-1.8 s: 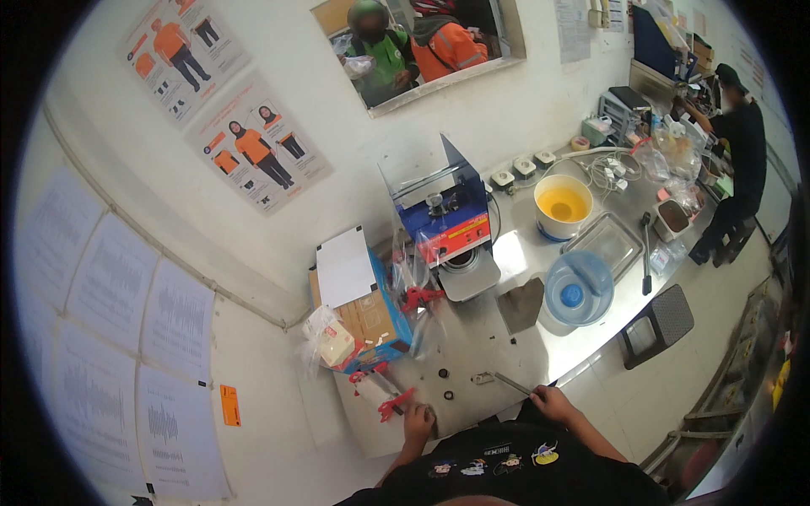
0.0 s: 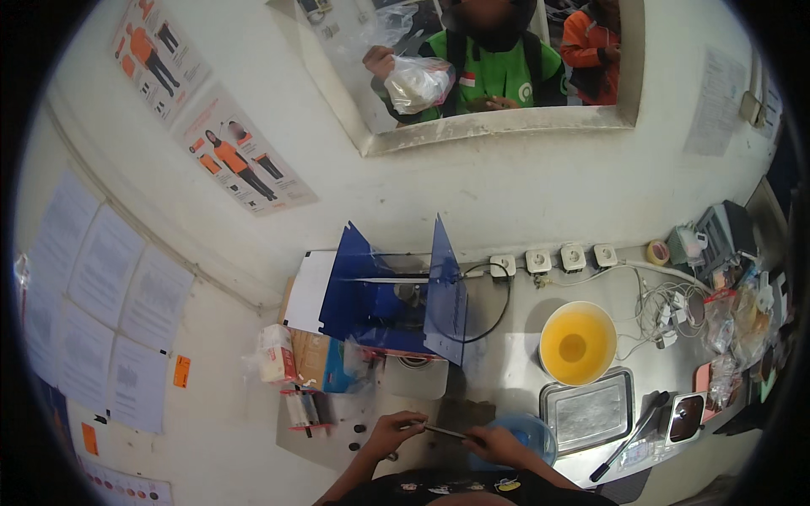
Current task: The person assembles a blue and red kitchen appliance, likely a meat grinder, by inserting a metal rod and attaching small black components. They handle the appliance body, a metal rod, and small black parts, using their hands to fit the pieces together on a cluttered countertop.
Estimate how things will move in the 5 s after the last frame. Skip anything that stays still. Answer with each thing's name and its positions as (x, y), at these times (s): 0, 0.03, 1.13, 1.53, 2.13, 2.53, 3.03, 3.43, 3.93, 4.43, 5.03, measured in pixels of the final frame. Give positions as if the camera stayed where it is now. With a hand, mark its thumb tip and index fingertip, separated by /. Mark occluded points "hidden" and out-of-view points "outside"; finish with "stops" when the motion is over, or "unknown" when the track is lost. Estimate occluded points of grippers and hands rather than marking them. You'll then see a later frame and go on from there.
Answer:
hexagonal metal rod: (448, 433) (449, 432) (333, 442) (361, 445) (359, 469) (347, 479) (327, 478) (348, 474) (333, 482) (344, 485) (339, 477)
silver metal washer: hidden hidden (342, 452) (376, 460) (373, 482) (362, 492) (347, 489) (367, 487) (354, 494) (243, 431) (267, 463)
black ring bushing: (354, 447) (354, 447) (354, 447) (354, 447) (305, 445) (307, 466) (330, 486) (261, 429) (325, 483) (253, 445) (263, 470)
left hand: (421, 428)/(424, 418) (422, 427)/(425, 418) (338, 462)/(317, 419) (356, 453)/(356, 438) (311, 457)/(308, 432) (321, 481)/(304, 446) (335, 492)/(329, 463) (261, 436)/(268, 417) (357, 501)/(361, 483) (230, 435)/(250, 423) (260, 466)/(283, 461)
right hand: (466, 445)/(468, 437) (466, 445)/(468, 437) (344, 466)/(343, 433) (369, 469)/(371, 451) (370, 492)/(368, 469) (363, 502)/(353, 477) (348, 500)/(347, 477) (364, 496)/(365, 477) (346, 501)/(359, 484) outside/(365, 497) (352, 495)/(352, 479)

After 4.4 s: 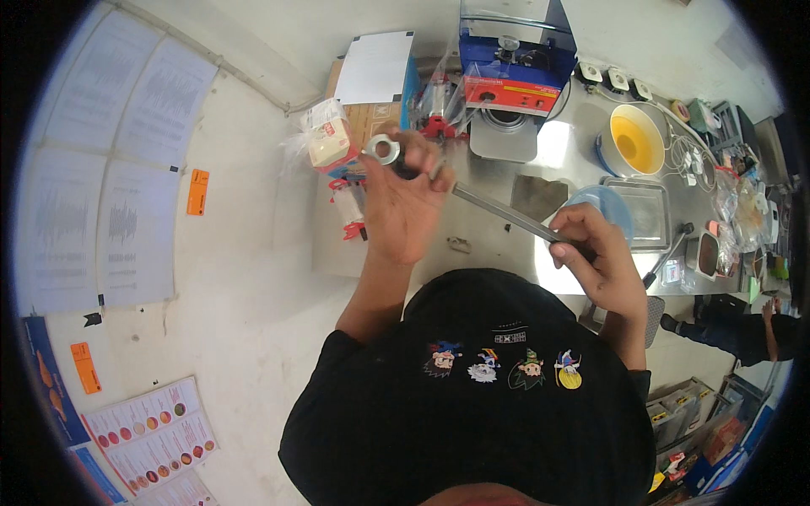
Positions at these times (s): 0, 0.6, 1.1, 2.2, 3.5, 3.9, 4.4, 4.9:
hexagonal metal rod: (521, 220) (509, 213) (505, 200) (515, 208) (451, 220) (407, 212) (406, 192) (406, 192)
silver metal washer: (382, 149) (445, 181) (441, 159) (518, 210) (460, 225) (420, 216) (412, 196) (420, 200)
black ring bushing: (406, 166) (457, 185) (518, 210) (525, 216) (462, 227) (423, 216) (418, 200) (425, 203)
left hand: (356, 163)/(394, 136) (445, 181)/(470, 174) (429, 166)/(461, 156) (488, 197)/(491, 164) (458, 247)/(456, 215) (421, 233)/(414, 210) (412, 219)/(418, 183) (417, 217)/(426, 187)
right hand: (555, 249)/(556, 227) (529, 236)/(531, 207) (530, 230)/(529, 210) (531, 237)/(531, 216) (477, 230)/(473, 232) (425, 230)/(423, 209) (416, 219)/(425, 191) (423, 223)/(429, 179)

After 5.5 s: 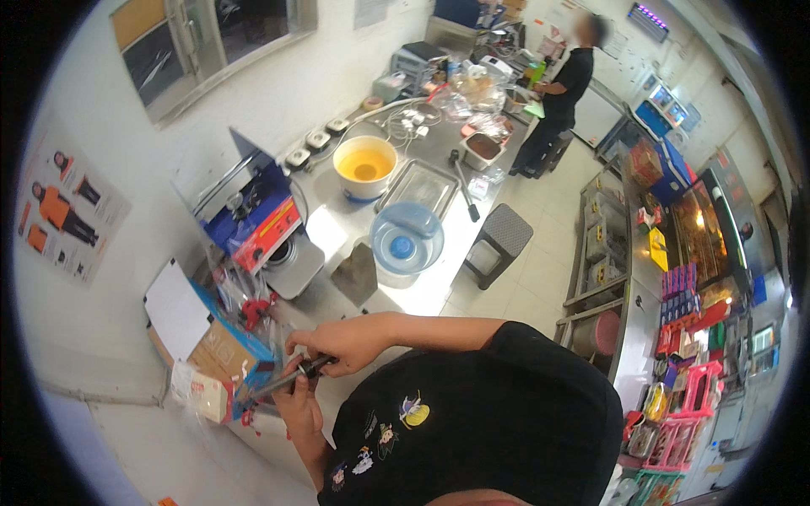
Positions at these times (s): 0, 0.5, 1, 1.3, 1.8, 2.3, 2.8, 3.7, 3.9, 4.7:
hexagonal metal rod: (294, 376) (277, 384) (251, 427) (247, 428) (260, 404) (294, 364) (371, 288) (436, 218) (442, 215) (435, 208)
silver metal washer: (302, 371) (275, 385) (249, 437) (245, 438) (256, 410) (301, 359) (381, 282) (437, 224) (444, 219) (440, 213)
black ring bushing: (309, 368) (280, 383) (250, 433) (246, 434) (258, 407) (305, 355) (386, 280) (439, 230) (446, 225) (444, 217)
slotted metal crank arm: (354, 361) (354, 361) (354, 361) (351, 361) (297, 356) (305, 354) (391, 230) (448, 199) (451, 194) (423, 191)
left hand: (300, 376)/(295, 359) (272, 388)/(267, 374) (244, 447)/(237, 424) (239, 449)/(235, 426) (249, 420)/(247, 401) (294, 362)/(295, 346) (382, 286)/(375, 273) (446, 217)/(439, 209) (439, 217)/(440, 199) (401, 213)/(388, 200)
right hand: (329, 371)/(297, 355) (317, 346)/(301, 328) (375, 360)/(364, 349) (367, 363)/(355, 353) (320, 355)/(305, 336) (338, 351)/(315, 321) (388, 238)/(375, 228) (432, 205)/(419, 216) (438, 203)/(428, 214) (433, 194)/(424, 211)

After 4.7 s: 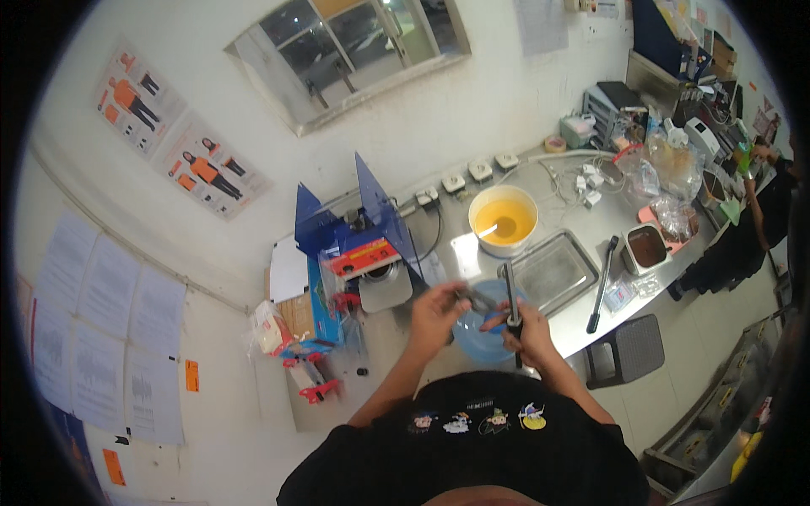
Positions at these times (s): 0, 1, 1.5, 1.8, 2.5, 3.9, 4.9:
hexagonal metal rod: (513, 314) (490, 305) (474, 294) (464, 294) (466, 295) (472, 305) (364, 343)
silver metal washer: (514, 321) hidden hidden hidden hidden hidden (359, 344)
black ring bushing: (515, 328) hidden hidden hidden hidden hidden (363, 342)
slotted metal crank arm: (477, 301) (442, 281) (433, 294) (423, 301) (416, 298) (444, 318) (351, 362)
left hand: (466, 304)/(464, 285) (453, 286)/(447, 262) (428, 286)/(427, 274) (424, 287)/(421, 280) (412, 286)/(413, 279) (447, 310)/(445, 301) (346, 354)/(349, 355)
right hand: (518, 298)/(501, 310) (495, 315)/(498, 314) (484, 300)/(489, 300) (475, 301)/(479, 302) (482, 301)/(481, 298) (494, 315)/(478, 301) (378, 348)/(362, 329)

